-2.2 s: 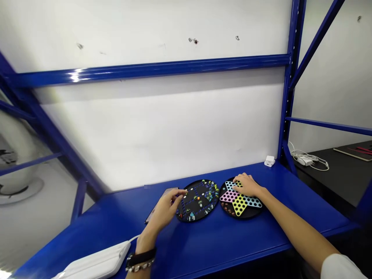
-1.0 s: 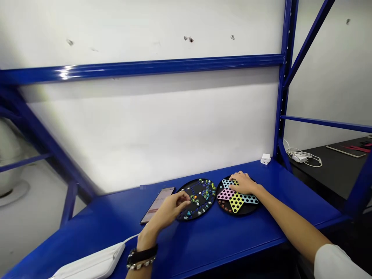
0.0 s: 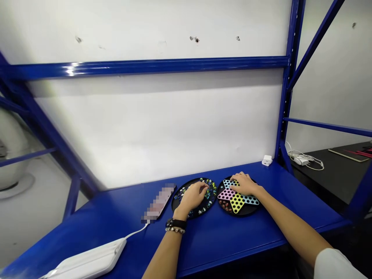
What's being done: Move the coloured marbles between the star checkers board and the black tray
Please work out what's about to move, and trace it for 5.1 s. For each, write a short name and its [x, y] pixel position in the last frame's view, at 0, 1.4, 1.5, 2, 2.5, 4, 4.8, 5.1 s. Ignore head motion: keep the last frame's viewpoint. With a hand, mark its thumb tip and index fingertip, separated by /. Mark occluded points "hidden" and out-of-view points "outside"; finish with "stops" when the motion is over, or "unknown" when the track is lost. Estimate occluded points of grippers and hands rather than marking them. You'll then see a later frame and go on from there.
left hand: [206, 187]/[208, 188] [207, 186]/[212, 183] [208, 187]/[213, 185] [211, 188]/[215, 186] [214, 190]/[216, 189] [177, 197]/[181, 193] [207, 193]/[205, 195] [212, 200]/[212, 201]
right hand: [230, 186]/[230, 183] [229, 187]/[229, 183] [230, 187]/[229, 183] [230, 187]/[229, 183] [230, 187]/[229, 183] [228, 186]/[227, 188] [225, 190]/[223, 188] [225, 191]/[224, 188]

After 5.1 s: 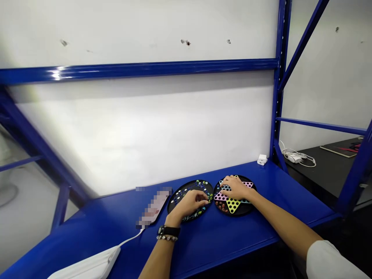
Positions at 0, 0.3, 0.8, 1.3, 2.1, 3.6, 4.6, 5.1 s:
handful of white marbles: hidden hidden hidden [194, 183] hidden [177, 195] hidden hidden
left hand: [209, 202]/[209, 203] [209, 205]/[210, 203] [205, 189]/[205, 192] [193, 177]/[196, 182] [205, 183]/[202, 184] [180, 198]/[181, 194] [185, 205]/[184, 213] [195, 206]/[194, 213]

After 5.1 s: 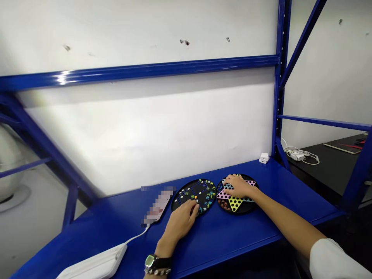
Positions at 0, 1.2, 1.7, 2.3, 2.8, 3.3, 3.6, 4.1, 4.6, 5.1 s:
handful of white marbles: hidden [168, 203] hidden hidden hidden hidden hidden [190, 180] hidden hidden
left hand: [198, 205]/[197, 212] [166, 195]/[170, 201] [190, 199]/[195, 198] [199, 196]/[195, 205] [199, 192]/[200, 199] [208, 205]/[206, 206] [208, 204]/[206, 204] [194, 176]/[191, 184] unknown
right hand: [224, 190]/[223, 188] [224, 191]/[223, 188] [224, 191]/[223, 188] [224, 191]/[223, 188] [224, 191]/[223, 188] [224, 191]/[222, 187] [224, 191]/[222, 188] [223, 191]/[222, 187] [223, 191]/[222, 187] [228, 180]/[228, 181]

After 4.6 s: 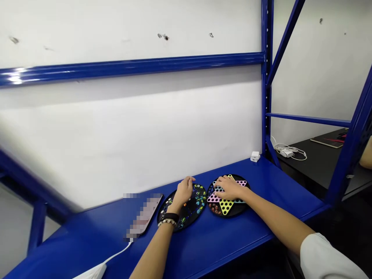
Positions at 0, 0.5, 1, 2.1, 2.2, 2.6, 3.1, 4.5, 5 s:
right hand: [215, 194]/[214, 190] [220, 182]/[220, 183] [225, 175]/[226, 177] [225, 180]/[226, 178] stops

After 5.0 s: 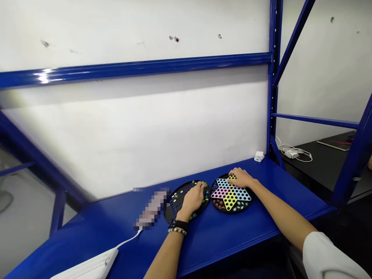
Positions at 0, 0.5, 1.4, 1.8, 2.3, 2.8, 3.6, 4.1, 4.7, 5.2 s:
handful of green marbles: hidden hidden [186, 197] [182, 199] [178, 201] [173, 204] hidden hidden hidden hidden
left hand: [205, 185]/[205, 189] [210, 189]/[207, 195] [191, 187]/[190, 198] [198, 206]/[197, 212] [190, 201]/[184, 209] [175, 196]/[175, 204] [185, 210]/[184, 214] [189, 212]/[185, 218] [188, 202]/[183, 213] [221, 170]/[219, 174]
right hand: [228, 181]/[229, 177] [228, 180]/[229, 178] [228, 180]/[229, 178] [228, 180]/[229, 177] [228, 180]/[229, 178] [228, 180]/[229, 178] [228, 181]/[228, 178] [228, 180]/[228, 178] [227, 179]/[228, 177] [227, 170]/[225, 175]

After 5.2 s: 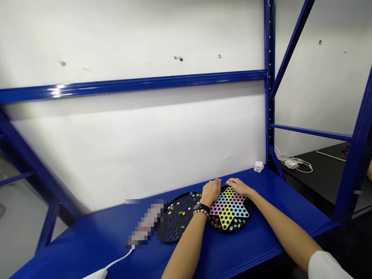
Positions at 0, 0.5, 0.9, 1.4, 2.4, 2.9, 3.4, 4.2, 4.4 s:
left hand: [220, 181]/[219, 186] [229, 185]/[226, 187] [228, 183]/[227, 185] [226, 181]/[225, 184] [209, 179]/[211, 186] [199, 198]/[202, 195] [202, 195]/[201, 195] [201, 198]/[199, 205] [206, 206]/[200, 211]
right hand: [227, 181]/[225, 186] [227, 182]/[225, 188] [227, 180]/[225, 186] [227, 180]/[225, 185] [227, 186]/[224, 189] [228, 191]/[225, 191] stops

